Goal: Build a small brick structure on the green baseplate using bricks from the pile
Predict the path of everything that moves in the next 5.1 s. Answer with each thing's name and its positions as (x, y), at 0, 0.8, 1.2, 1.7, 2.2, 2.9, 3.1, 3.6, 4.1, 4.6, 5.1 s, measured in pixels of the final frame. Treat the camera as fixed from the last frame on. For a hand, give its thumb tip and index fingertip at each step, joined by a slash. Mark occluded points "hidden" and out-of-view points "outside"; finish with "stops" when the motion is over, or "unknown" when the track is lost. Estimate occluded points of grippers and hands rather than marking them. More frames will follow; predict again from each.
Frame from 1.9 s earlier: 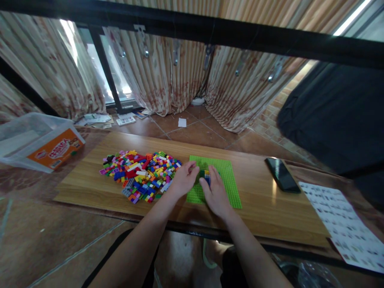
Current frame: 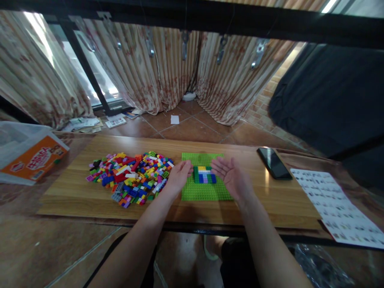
left hand: (191, 161)/(193, 164) (193, 173)/(194, 163) (194, 174)/(194, 163) (193, 174)/(194, 163) (193, 175)/(194, 163) (193, 175)/(194, 164) (193, 175)/(194, 164) (193, 175)/(195, 164) (197, 182)/(197, 162) (196, 183)/(199, 161) (197, 182)/(201, 163)
right hand: (230, 156)/(216, 159) (232, 160)/(224, 162) (230, 160)/(221, 164) (229, 160)/(221, 163) (227, 159)/(218, 163) (230, 158)/(222, 162) (228, 157)/(220, 163) (227, 157)/(220, 163) stops

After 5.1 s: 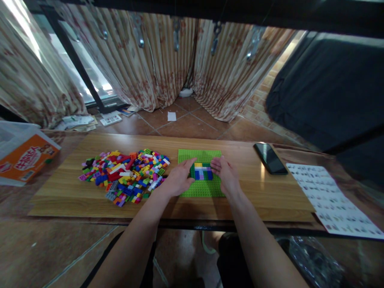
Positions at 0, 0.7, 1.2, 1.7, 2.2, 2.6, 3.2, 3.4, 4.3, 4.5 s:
dark green brick: (192, 170) (192, 170) (192, 170) (192, 171) (192, 171) (192, 171) (192, 172) (188, 170) (181, 170) (178, 169)
left hand: (193, 180)/(197, 160) (193, 179)/(198, 165) (192, 179)/(197, 164) (192, 180)/(195, 162) (191, 179)/(194, 163) (191, 180)/(194, 164) (191, 180)/(194, 164) (188, 178)/(191, 163) (181, 173)/(186, 171) (178, 171)/(183, 169)
right hand: (220, 154)/(213, 160) (220, 154)/(213, 160) (220, 154)/(213, 160) (218, 155)/(211, 160) (199, 164)/(196, 161) (195, 166)/(192, 162) (195, 166)/(192, 162) (194, 166)/(192, 163) (223, 163)/(220, 161) (220, 175)/(216, 171)

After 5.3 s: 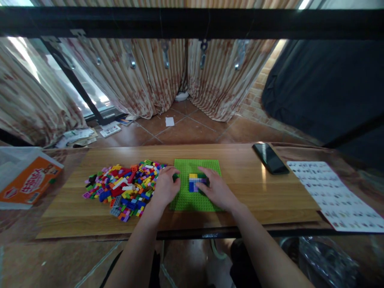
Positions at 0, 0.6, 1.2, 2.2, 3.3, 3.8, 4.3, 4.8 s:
dark green brick: (175, 177) (171, 176) (196, 169) (178, 176) (180, 174) (185, 176) (190, 178) (189, 178)
dark green brick: hidden hidden (198, 169) (210, 171) stops
left hand: (176, 178)/(180, 174) (174, 176)/(176, 172) (198, 165)/(199, 161) (182, 175)/(182, 169) (180, 176)/(184, 170) (186, 182)/(188, 170) (190, 183)/(192, 172) (188, 184)/(189, 170)
right hand: (198, 182)/(197, 169) (221, 170)/(217, 169) (202, 166)/(198, 161) (212, 167)/(209, 171) (208, 174)/(209, 167) stops

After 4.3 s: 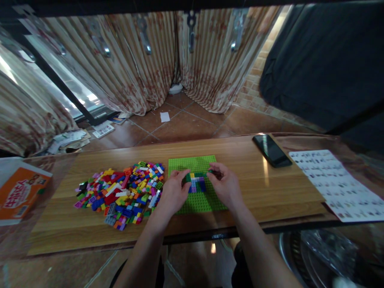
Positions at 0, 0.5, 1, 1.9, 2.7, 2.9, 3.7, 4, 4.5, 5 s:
dark green brick: (209, 170) (210, 171) (210, 171) (210, 172) (210, 173) (211, 174) (209, 174) (211, 170) (203, 171) (193, 176)
left hand: (188, 183)/(190, 171) (186, 184)/(187, 170) (187, 174)/(187, 171) (187, 174)/(190, 175) (187, 175)/(190, 177) (187, 175)/(190, 177) (184, 179)/(185, 170) (184, 180)/(186, 171) stops
right hand: (208, 172)/(208, 166) (209, 173)/(209, 166) (208, 173)/(208, 166) (207, 175)/(207, 167) (207, 175)/(208, 166) (209, 175)/(209, 166) (206, 176)/(206, 167) (210, 172)/(212, 159) (203, 175)/(200, 169) (198, 178)/(189, 173)

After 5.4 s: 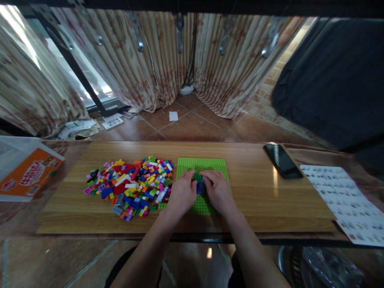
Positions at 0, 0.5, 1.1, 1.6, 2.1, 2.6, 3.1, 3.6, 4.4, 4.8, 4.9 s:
dark green brick: (200, 178) (199, 177) (199, 176) (200, 177) (209, 169) (215, 169) (212, 169) (227, 167) (219, 185) hidden hidden
red brick: hidden hidden hidden hidden hidden hidden hidden (161, 162) (203, 177) stops
left hand: (193, 182)/(196, 173) (194, 182)/(196, 174) (194, 183)/(196, 175) (195, 184)/(197, 175) (195, 185)/(197, 176) (123, 163)/(120, 157) (114, 171)/(115, 167) (161, 165)/(164, 159) (201, 172)/(203, 175) (190, 173)/(195, 172) (191, 176)/(196, 173)
right hand: (204, 176)/(197, 175) (204, 175)/(197, 174) (203, 175)/(198, 174) (203, 178)/(200, 176) (212, 172)/(210, 169) (216, 171)/(216, 167) (213, 171)/(213, 168) (231, 166)/(225, 163) (205, 181)/(200, 177) stops

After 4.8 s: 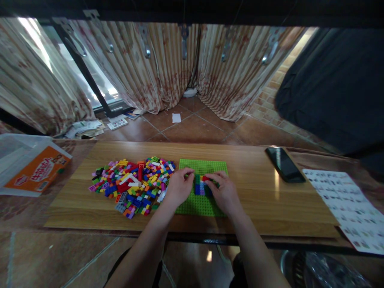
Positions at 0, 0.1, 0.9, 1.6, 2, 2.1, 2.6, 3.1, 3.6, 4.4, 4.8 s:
dark green brick: hidden hidden hidden hidden hidden (232, 182) (223, 174) (222, 178) (218, 179) (219, 186) (224, 185)
orange brick: hidden hidden hidden hidden hidden hidden hidden (140, 166) (140, 165) (207, 180) (210, 180)
left hand: (192, 174)/(196, 173) (193, 177)/(198, 174) (194, 180)/(198, 176) (195, 180)/(197, 176) (194, 180)/(197, 175) (194, 180)/(197, 174) (187, 175)/(191, 171) (133, 165)/(136, 161) (141, 162)/(141, 162) (204, 182)/(211, 172) (206, 181)/(210, 167)
right hand: (207, 180)/(203, 177) (206, 179)/(202, 177) (205, 179)/(201, 176) (204, 180)/(202, 175) (229, 167)/(224, 167) (230, 166)/(226, 168) (223, 175)/(224, 169) (221, 173)/(219, 170) (216, 174)/(215, 172) (213, 178)/(209, 173) (211, 183)/(207, 174)

